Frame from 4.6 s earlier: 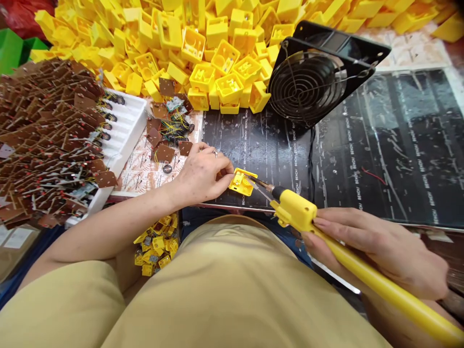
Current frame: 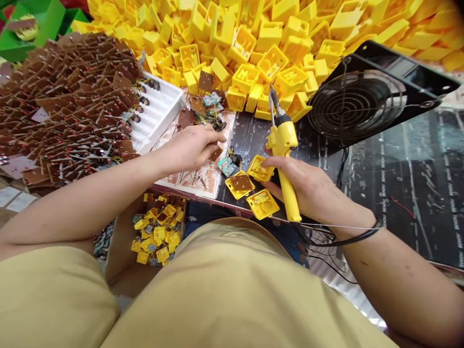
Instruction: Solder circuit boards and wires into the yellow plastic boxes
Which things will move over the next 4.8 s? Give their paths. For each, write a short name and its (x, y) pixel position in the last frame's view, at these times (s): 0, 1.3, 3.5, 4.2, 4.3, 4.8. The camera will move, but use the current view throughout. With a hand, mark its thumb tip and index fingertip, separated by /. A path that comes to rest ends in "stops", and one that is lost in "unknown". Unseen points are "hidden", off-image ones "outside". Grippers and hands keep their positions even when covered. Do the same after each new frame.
yellow soldering gun: (283, 155) (287, 147) (337, 204) (345, 209) (354, 206) (327, 203)
small circuit board with wires: (228, 166) (232, 164) (235, 166) (237, 163) stops
left hand: (216, 145)/(224, 142) (239, 154)/(244, 157) (249, 156)/(249, 156) (254, 156)/(253, 155) stops
right hand: (265, 180)/(261, 166) (262, 176)/(264, 157) (318, 212)/(346, 192) (336, 218)/(337, 216) (350, 220)/(342, 220) (307, 209)/(325, 211)

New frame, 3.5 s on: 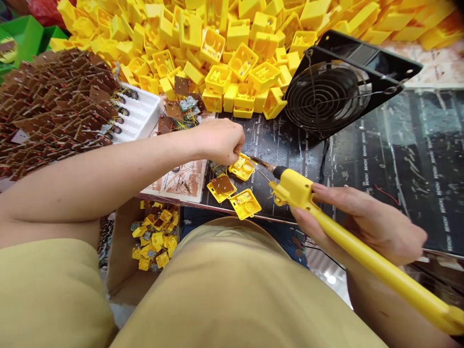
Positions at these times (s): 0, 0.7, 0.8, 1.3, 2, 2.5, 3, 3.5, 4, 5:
yellow soldering gun: (308, 201) (313, 206) (321, 203) (298, 201) (306, 203) (315, 199) (343, 195) (262, 146) (278, 150) (322, 184)
yellow plastic box: (242, 167) (242, 167) (242, 167) (242, 167) (242, 167) (242, 167) (242, 167) (241, 164) (251, 168) (256, 169)
left hand: (229, 158)/(230, 158) (234, 158)/(234, 156) (233, 158)/(234, 156) (234, 159)/(233, 157) (233, 158)/(233, 156) (234, 159)/(232, 156) (234, 156)/(232, 156) (233, 152)/(235, 154) (234, 158)/(234, 163) (242, 163)/(241, 165)
right hand: (295, 210)/(312, 189) (305, 216)/(305, 215) (316, 218)/(313, 217) (282, 208)/(295, 210) (292, 210)/(305, 213) (309, 204)/(324, 215) (308, 214)/(362, 168) (244, 176)/(246, 154) (251, 180)/(255, 156) unknown

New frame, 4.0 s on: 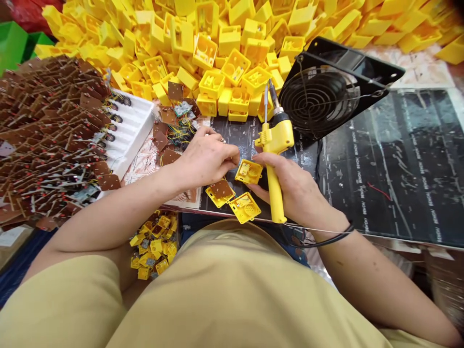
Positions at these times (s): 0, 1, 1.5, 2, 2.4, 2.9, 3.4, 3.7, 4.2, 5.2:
yellow soldering gun: (274, 153) (318, 185) (346, 205) (320, 217) (309, 215) (340, 211) (333, 202) (323, 200) (313, 198) (331, 195)
left hand: (231, 162)/(231, 166) (239, 166)/(238, 168) (239, 171)/(235, 174) (239, 169)/(232, 174) (240, 168)/(233, 172) (239, 168)/(234, 171) (244, 165)/(238, 163) (240, 164)/(238, 165) (238, 164)/(237, 165) (237, 156)/(235, 159)

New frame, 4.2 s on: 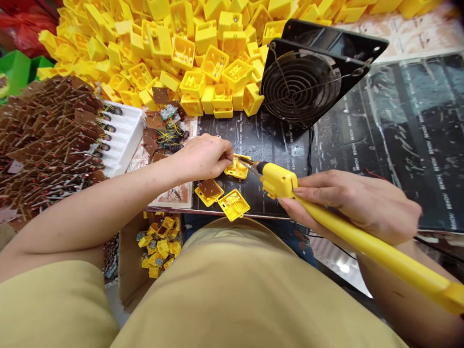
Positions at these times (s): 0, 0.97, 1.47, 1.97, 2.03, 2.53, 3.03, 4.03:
yellow soldering gun: (291, 193) (311, 188) (313, 191) (308, 191) (306, 192) (287, 193) (296, 191) (297, 187)
right hand: (281, 196)/(294, 204) (309, 195)/(310, 175) (302, 193)/(314, 176) (300, 192)/(309, 178) (299, 192)/(308, 178) (276, 195)/(291, 202) (290, 197)/(304, 202) (289, 190)/(301, 191)

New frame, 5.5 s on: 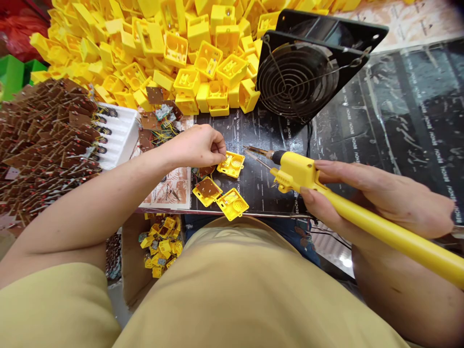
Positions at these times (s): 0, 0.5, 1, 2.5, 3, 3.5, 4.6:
yellow soldering gun: (310, 184) (337, 184) hidden hidden hidden (353, 190) (343, 220)
small circuit board with wires: hidden (205, 169) (205, 169) (205, 169) (201, 174) (198, 179) (192, 175)
left hand: (219, 159)/(219, 161) (210, 144)/(215, 145) (219, 158)/(220, 156) (204, 131)/(209, 130) (241, 206)/(239, 185) (192, 188)/(195, 173) (179, 173)/(179, 174)
right hand: (306, 190)/(311, 166) (314, 193)/(351, 159) unknown

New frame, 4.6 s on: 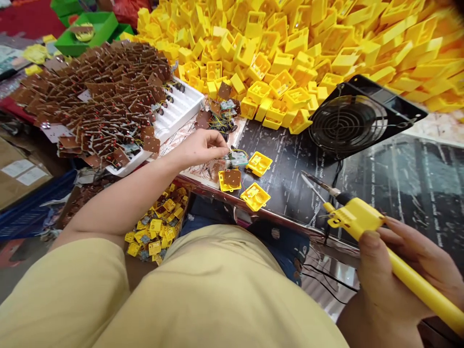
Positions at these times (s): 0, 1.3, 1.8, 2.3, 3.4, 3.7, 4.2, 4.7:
yellow soldering gun: (368, 232) (364, 234) outside (453, 237) (302, 170) (310, 171) (303, 173) (276, 172)
yellow plastic box: (259, 163) (162, 203) hidden hidden hidden hidden hidden hidden
yellow plastic box with brown board: (230, 180) (149, 204) hidden hidden hidden hidden hidden hidden
yellow plastic box: (255, 196) (157, 212) hidden hidden hidden hidden hidden hidden
yellow plastic box: hidden hidden hidden (274, 157) (280, 178) (282, 188) (277, 183) (268, 186)
yellow plastic box: hidden hidden hidden hidden (216, 157) (216, 157) (217, 164) (217, 170)
left hand: (229, 152)/(225, 154) (165, 215)/(169, 197) (290, 128)/(298, 110) (279, 160)/(281, 140) (259, 182)/(262, 166) (262, 200)/(256, 163) (242, 170)/(241, 149) (223, 180)/(225, 157)
right hand: (354, 229)/(399, 221) (355, 229)/(383, 219) (436, 254)/outside (402, 233)/outside (280, 190)/(281, 171) (274, 198)/(288, 174) (275, 196)/(285, 174) (256, 191)/(255, 173)

